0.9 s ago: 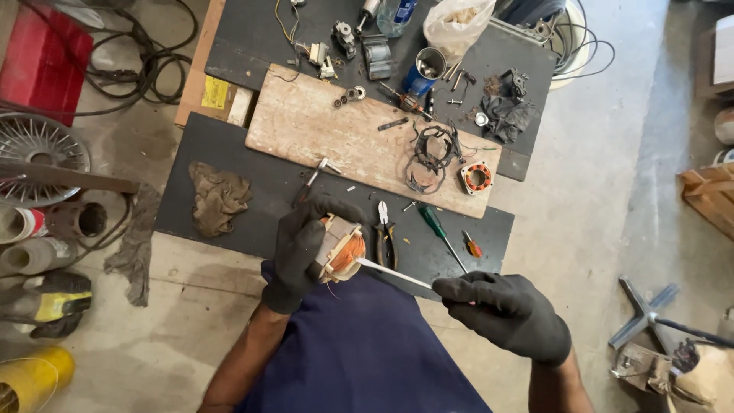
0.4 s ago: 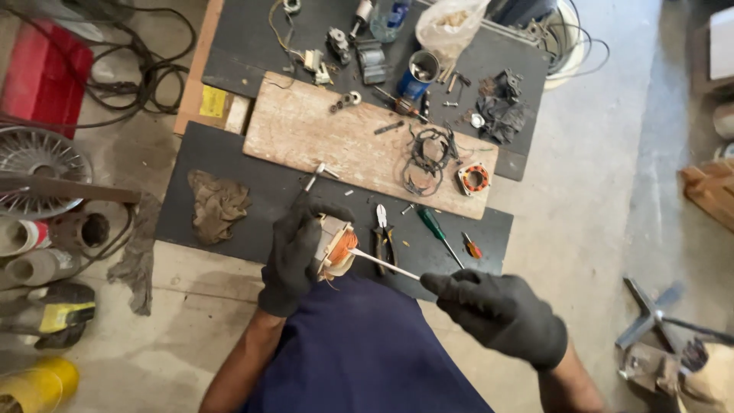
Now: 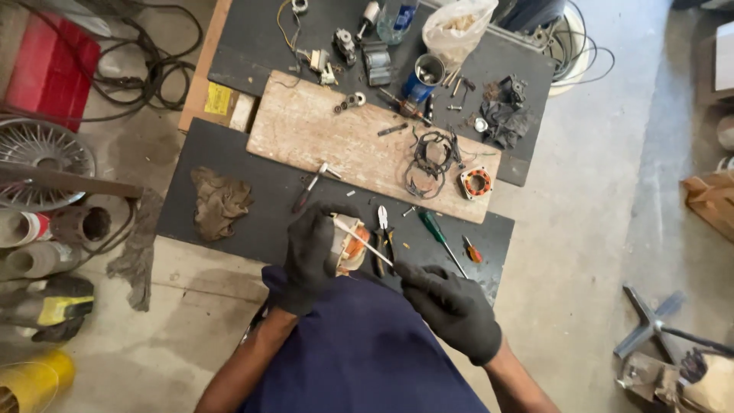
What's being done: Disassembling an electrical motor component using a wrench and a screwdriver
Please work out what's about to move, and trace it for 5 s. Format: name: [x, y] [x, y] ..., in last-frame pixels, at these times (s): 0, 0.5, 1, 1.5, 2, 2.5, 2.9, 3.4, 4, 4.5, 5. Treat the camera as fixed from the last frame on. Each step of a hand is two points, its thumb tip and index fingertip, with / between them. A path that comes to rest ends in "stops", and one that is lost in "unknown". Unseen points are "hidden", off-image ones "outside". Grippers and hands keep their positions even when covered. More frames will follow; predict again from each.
motor stator with copper windings and grey core: [349, 244] [324, 243] [335, 223] [320, 233] [320, 233] [323, 234] [321, 234] [322, 233] [325, 235] stops
red-handled screwdriver: [387, 262] [427, 264] [417, 246] [425, 248] stops
cutting pliers with black and yellow handles: [383, 237] [383, 237] [383, 237] [391, 233] [383, 241] [366, 252] [352, 255] stops
left hand: [324, 216]/[353, 215] [309, 212]/[321, 217] [349, 229]/[332, 210] [329, 244]/[318, 217] [328, 242]/[315, 214] [329, 248]/[323, 213] [328, 246]/[323, 214] [328, 247]/[325, 212] [323, 202]/[317, 211] [320, 201]/[312, 205] [322, 202]/[309, 197]
right hand: [411, 291]/[399, 266] [431, 284]/[431, 278] [426, 266]/[426, 247] [381, 235]/[392, 237] [376, 236]/[378, 256] [373, 274]/[366, 252] [359, 278]/[355, 253] [359, 262]/[356, 247] [351, 259]/[352, 249] [351, 262]/[360, 257] [355, 260]/[361, 250]

